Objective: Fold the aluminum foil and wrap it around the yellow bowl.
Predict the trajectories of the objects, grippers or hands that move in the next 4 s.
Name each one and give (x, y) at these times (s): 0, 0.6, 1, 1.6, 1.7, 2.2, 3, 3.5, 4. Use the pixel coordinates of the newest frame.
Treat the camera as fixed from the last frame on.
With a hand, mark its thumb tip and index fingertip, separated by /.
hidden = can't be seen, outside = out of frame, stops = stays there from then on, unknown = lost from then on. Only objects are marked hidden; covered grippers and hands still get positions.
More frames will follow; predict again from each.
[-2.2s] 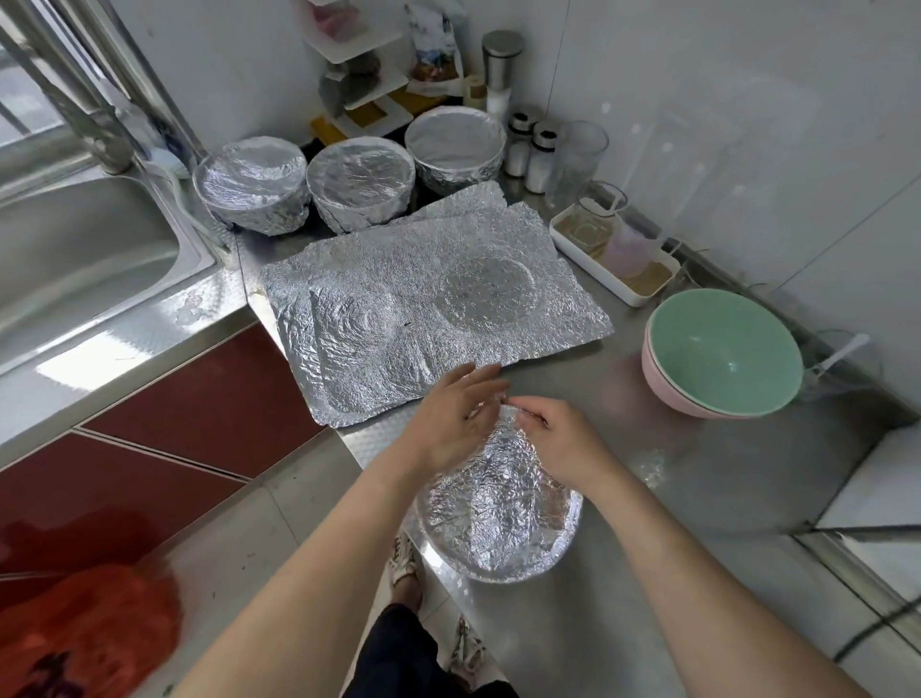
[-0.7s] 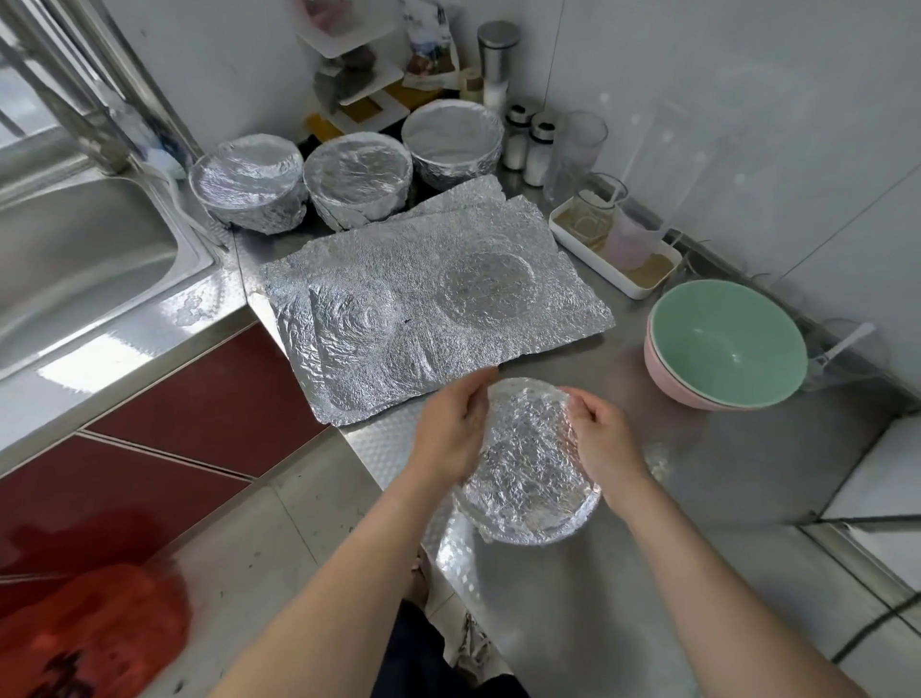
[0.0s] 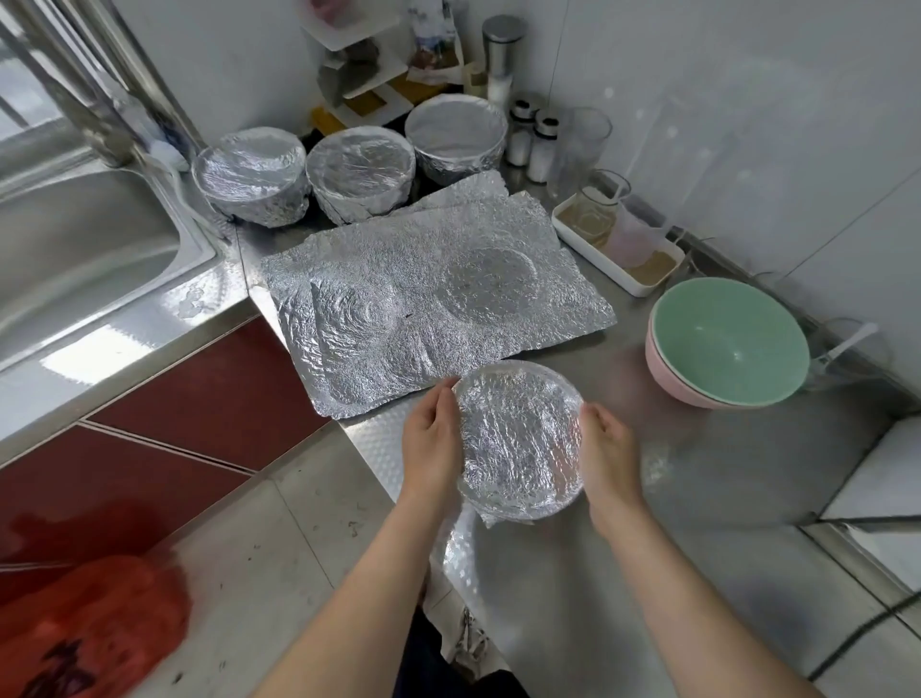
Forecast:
left hand: (450, 387)/(462, 377) (442, 371)/(449, 355) (436, 396)/(435, 383) (429, 397)/(441, 407) (430, 393)/(435, 387) (485, 426)/(463, 371) (488, 505)/(482, 503) (464, 436)/(472, 422) (412, 381)/(419, 362)
right hand: (586, 404)/(568, 416) (596, 402)/(578, 390) (579, 374)/(560, 368) (589, 387)/(563, 401) (587, 388)/(570, 388) (573, 393)/(567, 407) (585, 404)/(578, 412) (567, 397)/(561, 398) (579, 393)/(575, 409)

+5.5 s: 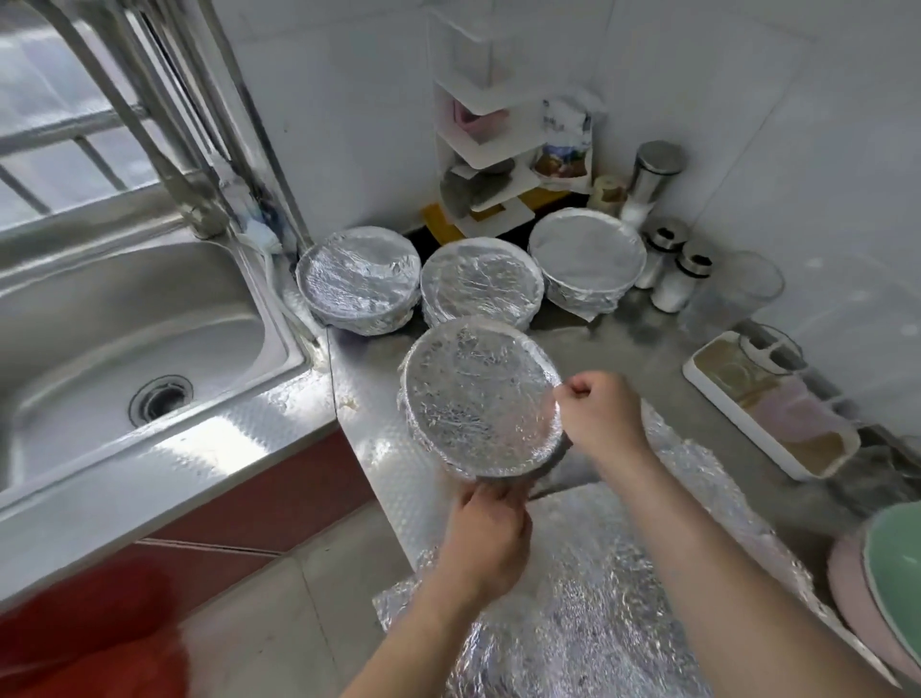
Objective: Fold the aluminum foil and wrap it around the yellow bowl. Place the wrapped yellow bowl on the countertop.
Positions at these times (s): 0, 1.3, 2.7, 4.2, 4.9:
foil-wrapped yellow bowl: (481, 399) (394, 375) stops
aluminum foil sheet: (590, 604) (590, 604) (647, 635) (638, 646) (668, 611)
aluminum foil sheet: (691, 482) (691, 482) (554, 405) (629, 677) (629, 677)
left hand: (519, 504)/(526, 486) (321, 377)/(318, 359) (450, 542)/(463, 559) (465, 590)/(477, 526) (471, 608)/(498, 590)
right hand: (566, 388)/(565, 415) (434, 353)/(468, 340) (719, 579)/(784, 535) (728, 689)/(675, 610) (739, 626)/(772, 673)

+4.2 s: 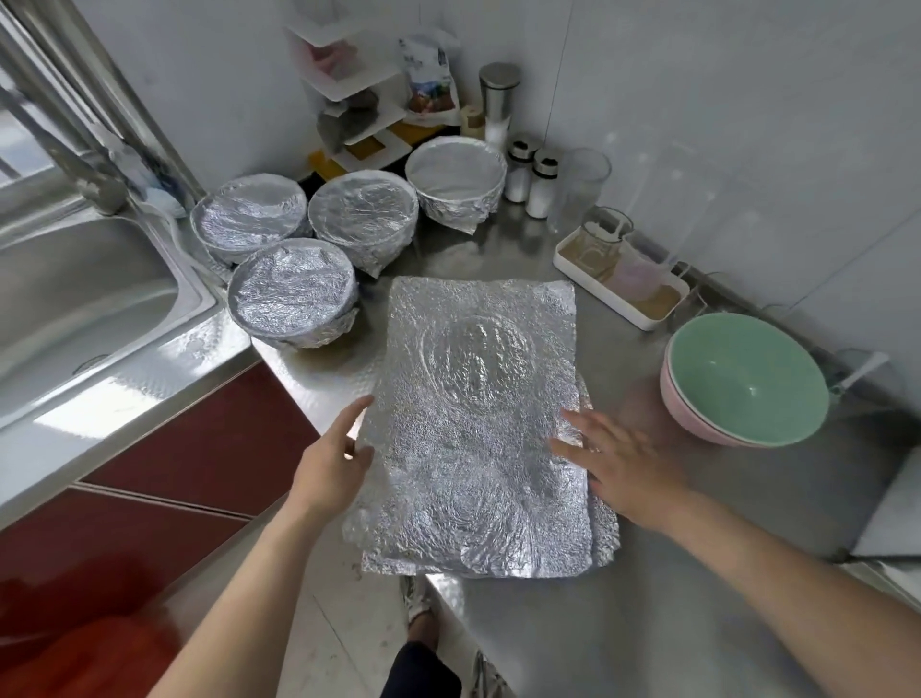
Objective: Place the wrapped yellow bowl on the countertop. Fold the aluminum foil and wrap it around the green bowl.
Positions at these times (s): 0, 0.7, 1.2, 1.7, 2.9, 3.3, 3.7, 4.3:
aluminum foil sheet: (478, 427) (488, 393) (493, 365) (492, 363) (489, 354) (487, 357) (490, 361) (490, 365)
left hand: (368, 445)/(374, 395) (372, 454)/(389, 433) (403, 436)/(393, 461) (411, 424)/(385, 458) (471, 424)/(455, 384) (473, 430)/(445, 387) (476, 429)/(448, 386) (434, 434)/(387, 383)
right hand: (597, 490)/(550, 439) (596, 438)/(612, 457) (597, 416)/(601, 440) (595, 408)/(602, 428) (466, 447)/(470, 402) (493, 480)/(504, 416) (553, 463)/(572, 402) (545, 464)/(568, 405)

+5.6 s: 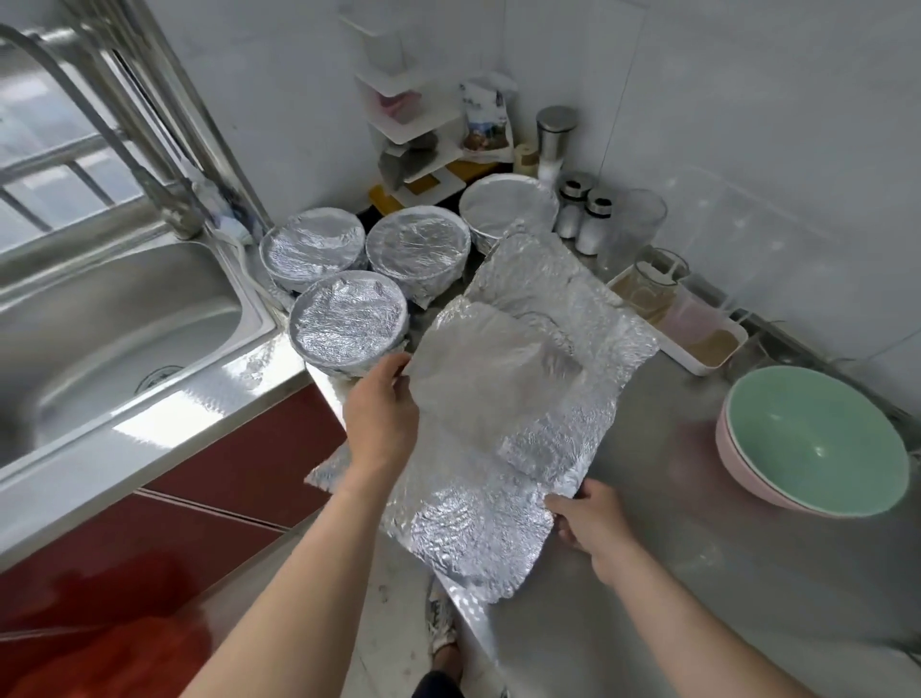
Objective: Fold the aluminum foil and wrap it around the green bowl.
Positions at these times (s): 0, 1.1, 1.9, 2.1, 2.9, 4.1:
aluminum foil sheet: (482, 396) (497, 261) (550, 448) (546, 445) (567, 436) (566, 438)
aluminum foil sheet: (540, 417) (504, 390) stops
left hand: (397, 376)/(404, 352) (392, 299)/(390, 291) (450, 514)/(434, 492) (451, 511)/(433, 498) (552, 501)/(530, 449) (579, 520)/(577, 478)
right hand: (545, 502)/(553, 499) (569, 431)/(551, 450) (638, 510)/(648, 533) (638, 506)/(654, 524) (582, 519)/(612, 461) (740, 444)/(751, 470)

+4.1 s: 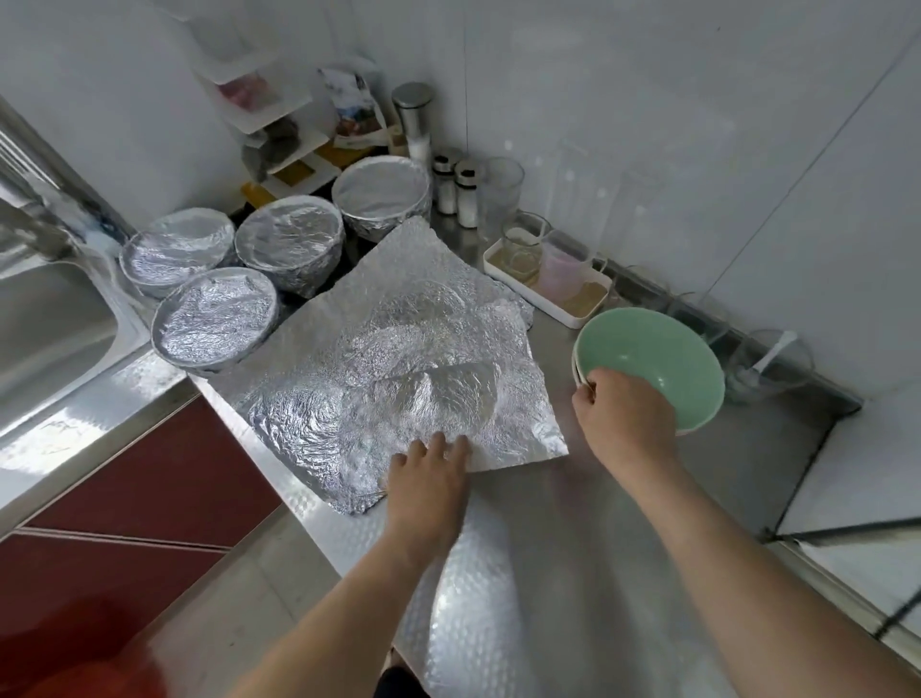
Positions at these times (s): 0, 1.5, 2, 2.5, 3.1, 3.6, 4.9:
aluminum foil sheet: (446, 403) (304, 259) (432, 386) (481, 367) (427, 436) (446, 452) (430, 455)
green bowl: (651, 368) (468, 432) (469, 437) (469, 441) (437, 521) hidden hidden
left hand: (463, 479)/(460, 439) (263, 354)/(265, 360) (397, 442)/(389, 453) (419, 463)/(410, 450) (377, 529)/(378, 517) (329, 513)/(322, 499) (434, 537)/(436, 519)
right hand: (589, 380)/(599, 402) (494, 505)/(492, 519) (498, 443)/(514, 404) (548, 388)/(537, 364) (529, 460)/(528, 436) (522, 433)/(539, 416) (533, 428)/(542, 381)

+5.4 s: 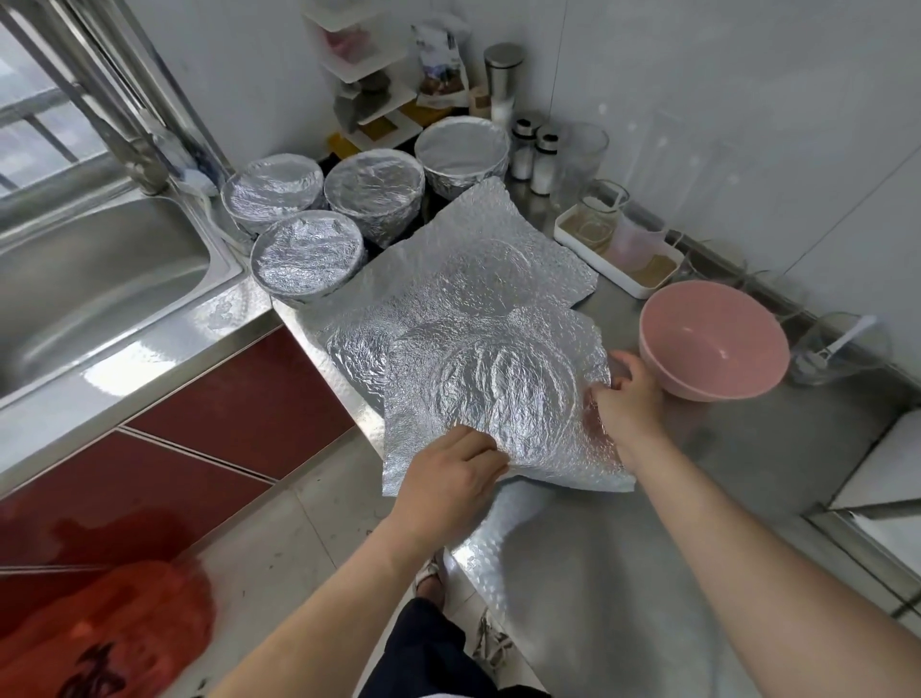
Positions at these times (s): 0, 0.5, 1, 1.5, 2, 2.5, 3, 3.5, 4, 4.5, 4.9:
aluminum foil sheet: (502, 393) (505, 387) (514, 395) (513, 396) (534, 398) (540, 393) (538, 390) (502, 407) (508, 402) (503, 394) (508, 401)
left hand: (507, 465)/(504, 461) (513, 466)/(508, 459) (532, 475)/(519, 483) (500, 473)/(498, 466) (558, 474)/(535, 487) (525, 455)/(523, 453) (528, 468)/(524, 471) (537, 496)/(541, 499) (547, 479)/(534, 481) (560, 469)/(547, 477) (527, 482)/(524, 475)
right hand: (596, 383)/(609, 348) (519, 464)/(523, 466) (546, 467)/(541, 474) (523, 479)/(527, 480) (589, 470)/(578, 480) (573, 459)/(568, 458) (587, 461)/(571, 470) (596, 449)/(574, 450) (554, 480)/(557, 476) (589, 459)/(568, 450) (549, 488)/(553, 480)

